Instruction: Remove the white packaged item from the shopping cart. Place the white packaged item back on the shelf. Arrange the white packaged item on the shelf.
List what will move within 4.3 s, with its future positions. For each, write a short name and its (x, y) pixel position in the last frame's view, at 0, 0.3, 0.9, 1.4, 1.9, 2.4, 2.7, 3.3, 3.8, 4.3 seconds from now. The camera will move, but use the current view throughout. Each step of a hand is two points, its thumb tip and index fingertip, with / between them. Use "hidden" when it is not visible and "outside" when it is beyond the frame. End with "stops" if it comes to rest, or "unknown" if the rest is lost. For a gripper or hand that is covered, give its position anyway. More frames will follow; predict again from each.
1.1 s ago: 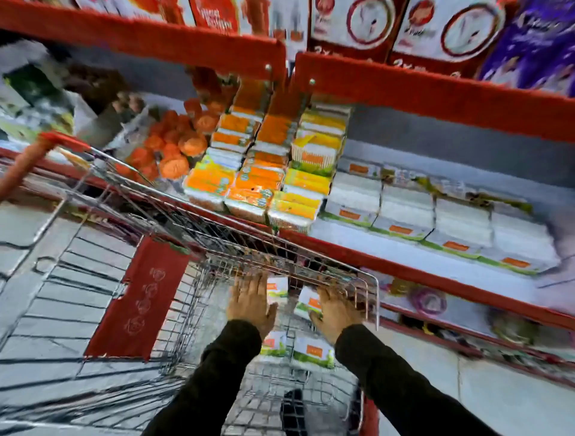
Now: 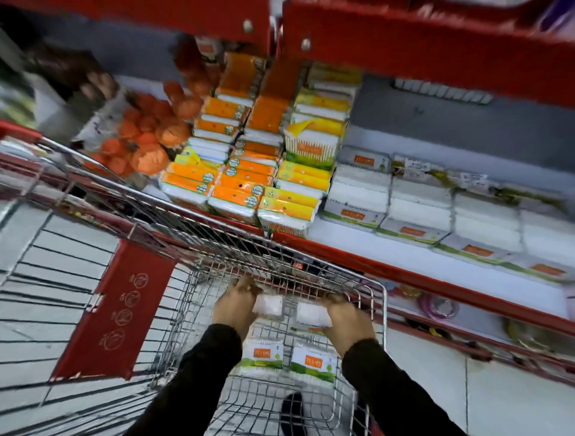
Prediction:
white pack with orange and green label: (268, 306) (304, 282) (370, 237) (352, 231) stops
white pack with orange and green label: (314, 316) (368, 303) (416, 249) stops
white pack with orange and green label: (262, 354) (262, 354) (262, 354) (262, 354) (262, 354) (267, 365) (268, 345) (484, 330) (568, 282) (545, 278)
white pack with orange and green label: (314, 363) (314, 363) (314, 363) (314, 363) (314, 363) (298, 364) (314, 346) (570, 325) outside (559, 290)
left hand: (258, 313)/(258, 290) (284, 296)/(288, 261) (337, 226)/(350, 214) (332, 281)/(343, 254) (257, 367)/(258, 327) (255, 369)/(256, 345) (254, 356)/(261, 329) (455, 334)/(466, 290) (507, 278)/(530, 248) (487, 263)/(500, 249)
right hand: (326, 326)/(321, 302) (373, 319)/(377, 284) (446, 263)/(435, 238) (372, 301)/(378, 284) (315, 375)/(318, 347) (320, 362)/(314, 355) (339, 354)/(323, 331) outside outside outside/(574, 273)

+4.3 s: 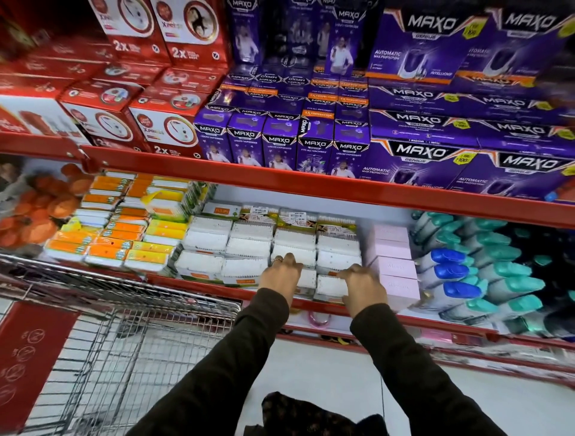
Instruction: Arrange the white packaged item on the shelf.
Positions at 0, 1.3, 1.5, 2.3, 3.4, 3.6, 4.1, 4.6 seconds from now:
white pack with orange and green label: (304, 281) (291, 277) stops
left hand: (279, 277)/(295, 265) (237, 271)/(249, 284) (219, 264)/(230, 277) (203, 260)/(217, 274) (206, 252)/(191, 258) (230, 245)/(216, 223) (243, 249)/(239, 225) (297, 260)/(290, 234)
right hand: (349, 294)/(340, 275) (332, 282)/(319, 294) (317, 276)/(303, 290) (302, 269)/(290, 288) (242, 268)/(244, 269) (264, 249)/(269, 229) (269, 253)/(278, 231) (318, 259)/(331, 239)

